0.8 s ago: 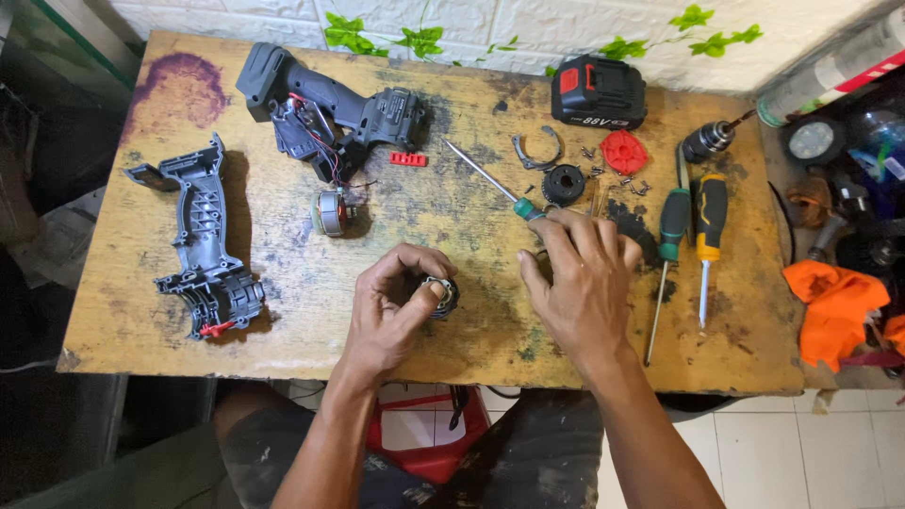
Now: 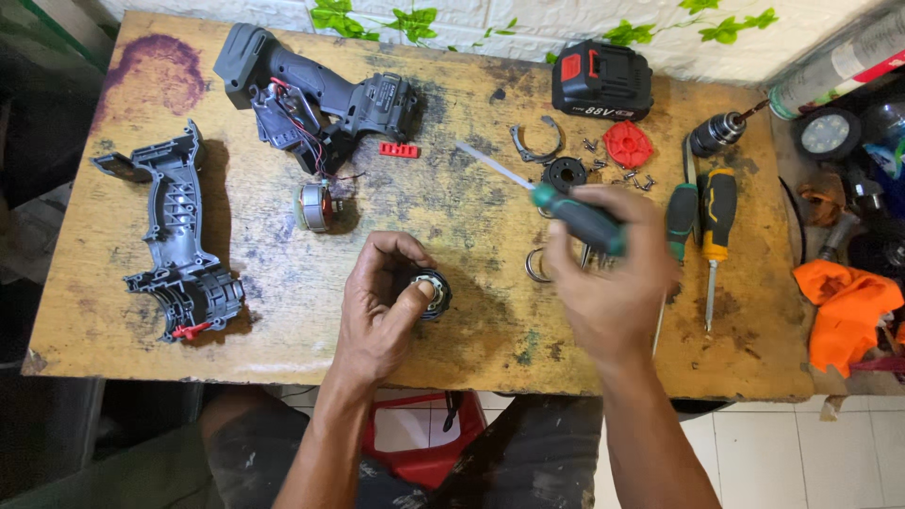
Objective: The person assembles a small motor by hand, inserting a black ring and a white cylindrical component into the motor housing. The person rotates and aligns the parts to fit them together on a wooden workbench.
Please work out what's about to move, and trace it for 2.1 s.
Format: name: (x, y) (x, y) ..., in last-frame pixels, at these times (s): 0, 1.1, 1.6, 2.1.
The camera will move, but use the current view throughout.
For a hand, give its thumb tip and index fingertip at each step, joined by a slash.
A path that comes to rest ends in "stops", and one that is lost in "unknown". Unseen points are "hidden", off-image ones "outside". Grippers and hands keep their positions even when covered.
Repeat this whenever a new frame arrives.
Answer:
green and black flathead screwdriver: (549, 199) (556, 290) (601, 302) (482, 331)
right hand: (562, 220)/(589, 191) (574, 291)/(624, 244) (604, 299)/(669, 253) (447, 346)/(460, 265)

